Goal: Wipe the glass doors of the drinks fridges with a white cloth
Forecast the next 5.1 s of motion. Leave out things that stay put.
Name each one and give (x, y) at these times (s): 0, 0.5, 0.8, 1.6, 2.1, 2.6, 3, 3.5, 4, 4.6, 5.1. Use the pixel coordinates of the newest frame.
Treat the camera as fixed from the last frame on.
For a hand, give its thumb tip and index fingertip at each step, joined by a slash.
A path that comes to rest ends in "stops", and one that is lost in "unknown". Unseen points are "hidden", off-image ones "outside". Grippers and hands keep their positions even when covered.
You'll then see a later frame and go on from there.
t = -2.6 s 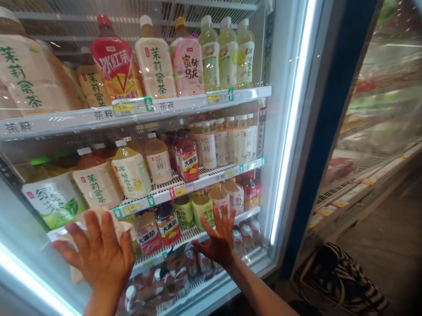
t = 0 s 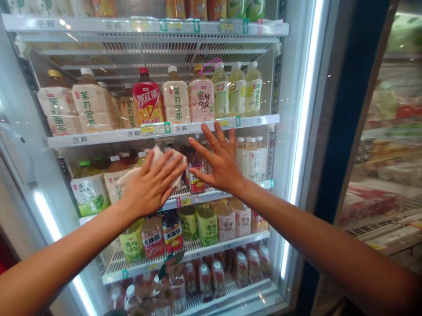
white cloth: (153, 172) (126, 130) (138, 141) (124, 96) (119, 152) (126, 215) (125, 221) (156, 201) (199, 154) (209, 202) (168, 208)
left hand: (168, 171)/(177, 143) (160, 146)/(162, 115) (163, 145)/(166, 114) (165, 119)/(162, 86) (148, 162)/(137, 132) (140, 201)/(138, 177) (140, 214)/(142, 191) (177, 210)/(187, 190) (223, 178)/(233, 154) (224, 206)/(238, 187) (186, 214)/(196, 195)

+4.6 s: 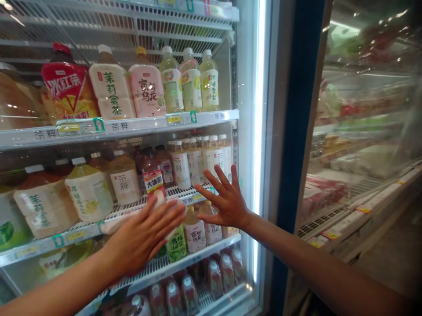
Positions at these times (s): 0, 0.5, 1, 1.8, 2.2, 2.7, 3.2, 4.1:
white cloth: (146, 224) (83, 242) (1, 279) outside outside (113, 299) (133, 242) (161, 188)
left hand: (169, 225)/(184, 200) (119, 243)/(128, 217) (65, 272)/(46, 248) outside/(65, 300) (118, 297)/(121, 278) (135, 294)/(151, 275) (151, 251)/(134, 239) unknown
right hand: (196, 217)/(194, 187) (196, 217)/(195, 189) (172, 223)/(170, 195) unknown

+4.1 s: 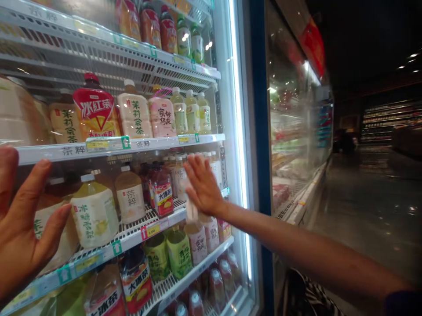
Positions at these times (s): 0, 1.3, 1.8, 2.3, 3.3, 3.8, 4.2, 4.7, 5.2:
white cloth: (198, 190) (142, 188) (134, 171) (146, 168) (216, 191) (215, 224) (196, 244) (148, 229) (124, 229)
right hand: (185, 178)/(189, 156) (100, 202)/(114, 163) (106, 179)/(98, 147) (125, 172)/(126, 140) (207, 178)/(216, 156) (202, 217)/(212, 194) (178, 234)/(189, 208) (125, 243)/(136, 208) (89, 264)/(89, 220)

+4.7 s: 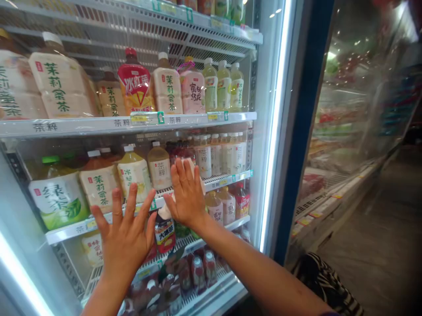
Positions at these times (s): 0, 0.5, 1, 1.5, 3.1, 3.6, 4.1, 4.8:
white cloth: (183, 189) (163, 186) (199, 187) (245, 173) (179, 128) (103, 81) (148, 140) (204, 179)
left hand: (154, 215)/(153, 191) (134, 224)/(123, 201) (159, 210)/(156, 185) (198, 192)/(202, 167) (137, 155)/(135, 119) (74, 151)/(40, 100) (100, 157)/(82, 112) (182, 197)/(178, 170)
right hand: (164, 198)/(174, 171) (140, 207)/(140, 176) (181, 193)/(185, 165) (228, 170)/(237, 145) (149, 122)/(142, 81) (70, 105)/(54, 55) (121, 144)/(102, 102) (188, 178)/(192, 148)

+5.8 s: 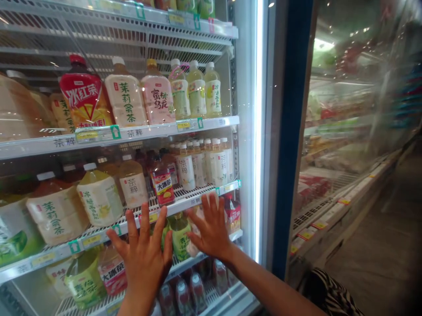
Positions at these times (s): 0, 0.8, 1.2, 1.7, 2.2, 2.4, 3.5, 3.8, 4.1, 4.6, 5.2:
white cloth: (204, 232) (161, 274) (120, 301) (140, 254) (191, 221) (205, 244) (210, 251) (173, 238) (126, 228) (88, 243) (73, 216)
left hand: (170, 231)/(165, 209) (116, 280)/(101, 266) (86, 294)/(63, 281) (95, 299)/(72, 284) (142, 271)/(135, 253) (160, 262)/(156, 243) (157, 265)/(153, 248) (124, 271)/(109, 258) (98, 272)/(76, 258) (25, 302)/outside (4, 287)/outside
right hand: (191, 215)/(195, 194) (154, 250)/(161, 229) (114, 277)/(117, 252) (131, 258)/(137, 234) (179, 226)/(191, 204) (193, 238)/(203, 217) (202, 236)/(212, 218) (159, 239)/(167, 216) (108, 249)/(108, 220) (57, 279)/(46, 241) (45, 250)/(12, 217)

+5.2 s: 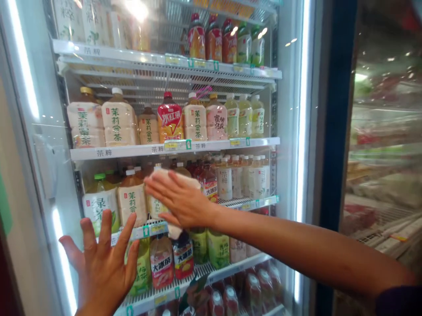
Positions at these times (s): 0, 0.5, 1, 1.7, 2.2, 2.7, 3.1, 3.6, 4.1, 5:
white cloth: (175, 197) (223, 160) (250, 172) (266, 159) (252, 114) (191, 131) (155, 134) (211, 108) (232, 155) (287, 145)
left hand: (136, 239)/(134, 216) (180, 186)/(191, 160) (216, 164)/(227, 137) (227, 141)/(236, 110) (201, 136)/(209, 105) (159, 139)/(158, 101) (135, 144)/(129, 102) (165, 147)/(166, 108) (202, 155)/(207, 121) (249, 160)/(254, 133)
right hand: (158, 219)/(145, 192) (198, 187)/(194, 157) (231, 176)/(232, 144) (249, 151)/(259, 118) (224, 127)/(244, 89) (167, 135)/(165, 94) (130, 140)/(121, 103) (177, 127)/(172, 93) (211, 157)/(209, 124) (261, 157)/(275, 127)

